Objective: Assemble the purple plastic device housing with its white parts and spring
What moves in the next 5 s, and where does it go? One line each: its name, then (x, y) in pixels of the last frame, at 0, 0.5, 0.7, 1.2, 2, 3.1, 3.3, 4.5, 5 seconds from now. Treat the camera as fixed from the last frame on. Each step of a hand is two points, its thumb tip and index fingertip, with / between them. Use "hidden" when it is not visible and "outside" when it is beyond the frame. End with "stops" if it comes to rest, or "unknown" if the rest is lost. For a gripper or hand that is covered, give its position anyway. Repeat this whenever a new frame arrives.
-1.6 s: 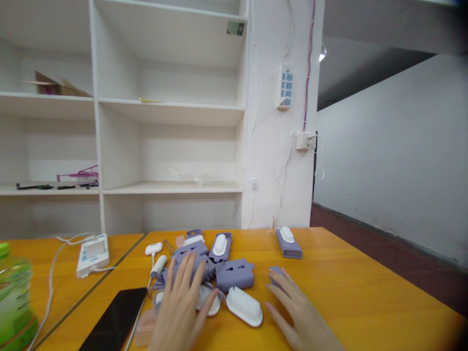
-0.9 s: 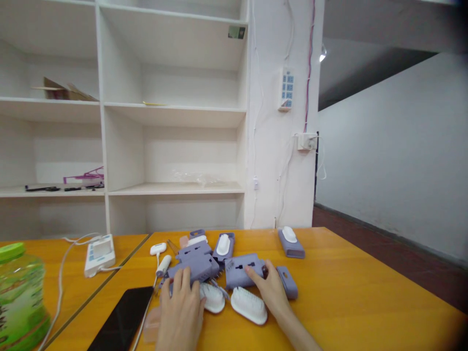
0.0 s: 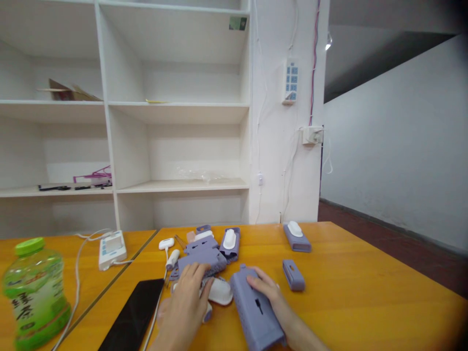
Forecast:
purple slotted housing shell: (256, 307) (270, 300) (276, 297) (267, 313) (281, 295) (252, 278) stops
white rounded block insert: (206, 312) (199, 304) (199, 304) (204, 308) (253, 322) (226, 285) (228, 285) (226, 290) (227, 292)
metal coil spring: (238, 284) (249, 297) (248, 306) (239, 314) (239, 314) (239, 314) (239, 314) hidden hidden
left hand: (208, 277)/(211, 270) (250, 331)/(249, 314) (256, 329)/(245, 309) (207, 314)/(204, 294) (265, 337)/(253, 305) (235, 298)/(226, 269) (238, 298)/(229, 271) (232, 281)/(221, 282) (241, 288)/(225, 290)

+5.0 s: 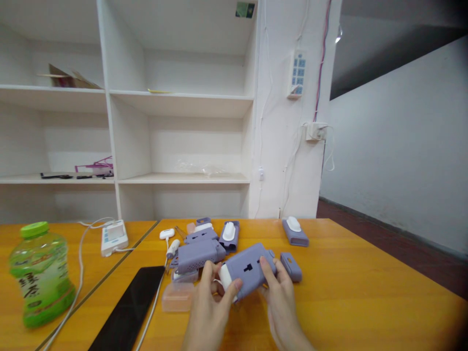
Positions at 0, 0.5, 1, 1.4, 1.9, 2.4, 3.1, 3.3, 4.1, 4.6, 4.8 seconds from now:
purple slotted housing shell: (249, 270) (252, 267) (250, 268) (248, 270) (248, 270) (250, 268) (246, 281) (255, 266) (257, 266) (251, 269) (250, 269)
white rounded block insert: (227, 280) (231, 275) (229, 279) (227, 282) (228, 284) (236, 288) (237, 319) (237, 309) (225, 279) (233, 280) (233, 280)
left hand: (241, 277)/(225, 278) (238, 278)/(228, 265) (236, 274)/(230, 280) (230, 276)/(226, 284) (227, 269)/(225, 276) (225, 264)/(229, 272) (222, 266)/(248, 284) (230, 269)/(250, 294) (229, 261)/(232, 264) (228, 264)/(224, 270) (227, 265)/(224, 269)
right hand: (260, 258)/(264, 257) (265, 255)/(265, 253) (263, 255)/(261, 253) (261, 258)/(260, 256) (260, 258)/(260, 256) (262, 256)/(262, 254) (258, 270)/(261, 259) (264, 255)/(267, 251) (269, 251)/(270, 251) (264, 255)/(263, 256) (264, 254)/(262, 255)

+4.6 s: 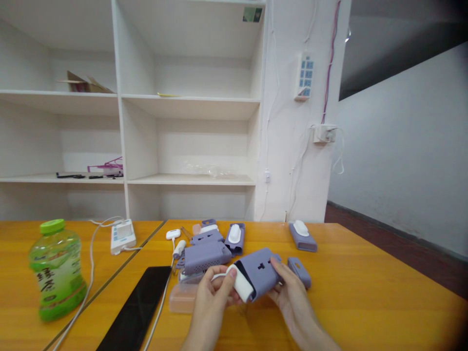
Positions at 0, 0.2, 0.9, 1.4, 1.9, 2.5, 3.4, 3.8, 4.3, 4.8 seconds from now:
purple slotted housing shell: (258, 273) (257, 273) (258, 274) (259, 272) (261, 273) (260, 278) (262, 284) (263, 279) (263, 279) (262, 274)
white rounded block insert: (241, 283) (240, 283) (239, 284) (238, 281) (238, 283) (240, 290) (248, 302) (248, 298) (248, 297) (248, 291)
left hand: (236, 267)/(231, 273) (235, 268)/(230, 272) (237, 270)/(232, 277) (242, 275)/(233, 272) (243, 278)/(231, 271) (251, 285)/(232, 292) (255, 293)/(240, 290) (252, 288)/(238, 290) (253, 292)/(234, 287) (253, 286)/(229, 274)
right hand: (272, 259)/(270, 260) (272, 258)/(269, 259) (272, 262)/(270, 260) (274, 261)/(271, 260) (275, 263)/(275, 259) (274, 266)/(273, 266) (275, 264)/(277, 268) (276, 261)/(278, 264) (276, 261)/(278, 266) (277, 259)/(279, 262)

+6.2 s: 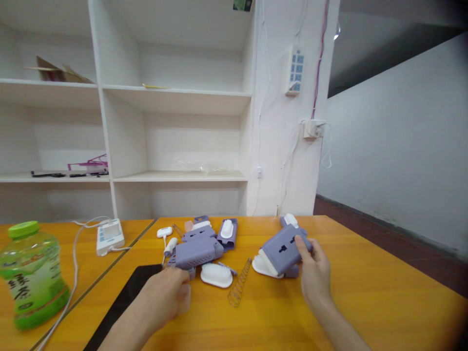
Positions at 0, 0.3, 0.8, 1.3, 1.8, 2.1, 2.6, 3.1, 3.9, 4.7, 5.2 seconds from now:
purple slotted housing shell: (285, 250) (271, 255) (258, 263) (255, 269) (254, 273) (278, 275) (277, 323) (274, 329) stops
white rounded block insert: (268, 262) (255, 266) (243, 283) (241, 291) (238, 297) (274, 307) hidden hidden hidden hidden hidden
translucent plastic cover: (183, 292) (223, 276) (240, 287) (239, 292) (238, 297) (274, 308) hidden hidden hidden hidden hidden
metal coil spring: (240, 283) (240, 283) (240, 283) (240, 283) (240, 283) (240, 283) (241, 277) (253, 257) (264, 255) (263, 260) (266, 260)
small flat purple plate: (228, 268) (228, 268) (228, 268) (228, 268) (228, 268) (228, 268) (228, 268) (228, 268) hidden (229, 288) (229, 285)
white oval brush: (216, 275) (216, 275) (216, 275) (216, 275) (216, 275) (216, 275) (216, 275) (216, 275) (216, 275) (217, 285) (217, 292)
left hand: (185, 291)/(184, 294) (224, 267)/(217, 259) (241, 279)/(228, 275) (239, 279)/(224, 277) (242, 283)/(224, 285) (241, 289)/(238, 285) (231, 292)/(234, 285) (249, 299)/(247, 284) (246, 300)/(245, 272) (221, 289)/(225, 289) (223, 288)/(222, 293)
right hand: (296, 237)/(298, 244) (284, 242)/(286, 247) (273, 249)/(273, 250) (270, 252)/(271, 254) (267, 255)/(269, 258) (281, 240)/(285, 240) (254, 295)/(251, 271) (252, 258)/(248, 264) (247, 269)/(244, 273) (246, 263)/(249, 273) (246, 265)/(249, 274)

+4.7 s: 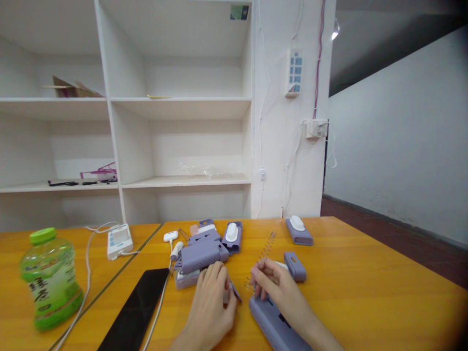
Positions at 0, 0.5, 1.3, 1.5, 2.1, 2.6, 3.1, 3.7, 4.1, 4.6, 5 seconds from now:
metal coil spring: (262, 261) (261, 261) (263, 263) (271, 272) (281, 311) (280, 315) (285, 311) (281, 325) (276, 328) (262, 327) (255, 332)
small flat purple plate: (234, 291) (234, 288) (233, 284) (235, 280) (237, 277) (238, 276) (240, 276) (237, 283) (234, 291) stops
white oval brush: (222, 288) (223, 295) (211, 278) (208, 274) (207, 282) stops
left hand: (227, 292)/(231, 291) (228, 291)/(227, 295) (228, 291)/(233, 275) (234, 286)/(238, 289) (239, 284)/(239, 277) (239, 286)/(239, 268) (244, 286)/(247, 288) (242, 283)/(236, 297) (239, 285)/(236, 294) (234, 291)/(236, 291) (238, 288)/(239, 289)
right hand: (251, 265)/(254, 276) (250, 268)/(254, 277) (251, 268)/(253, 269) (246, 278)/(253, 276) (240, 290)/(243, 281) (244, 287)/(241, 275) (245, 283)/(245, 274) (247, 296)/(241, 279) (250, 295)/(238, 284) (244, 302)/(230, 290) (247, 301)/(232, 287)

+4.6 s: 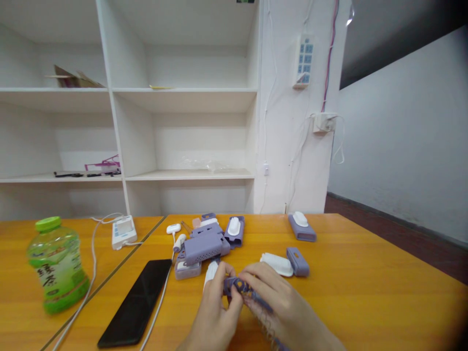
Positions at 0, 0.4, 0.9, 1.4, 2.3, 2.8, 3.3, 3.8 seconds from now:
metal coil spring: (265, 320) (258, 325) (263, 284) (257, 267) (254, 280) (243, 284) (251, 286) (248, 277)
small flat purple plate: (238, 287) (239, 285) (243, 278) (242, 280) (241, 319) (244, 317) (248, 324) (249, 315)
white oval brush: (211, 275) (211, 275) (211, 275) (211, 275) (213, 286) (217, 276) (210, 279) (210, 279)
left hand: (237, 284)/(238, 283) (240, 281)/(241, 282) (241, 270)/(244, 272) (237, 267)/(239, 268) (211, 263)/(209, 272) (208, 281)/(213, 271) (241, 295)/(247, 278) (246, 306)/(246, 299)
right hand: (247, 295)/(233, 283) (249, 294)/(235, 280) (246, 288)/(239, 269) (248, 276)/(246, 261) (249, 267)/(243, 267) (240, 284)/(234, 275) (290, 252)/(282, 245) (279, 263)/(277, 256)

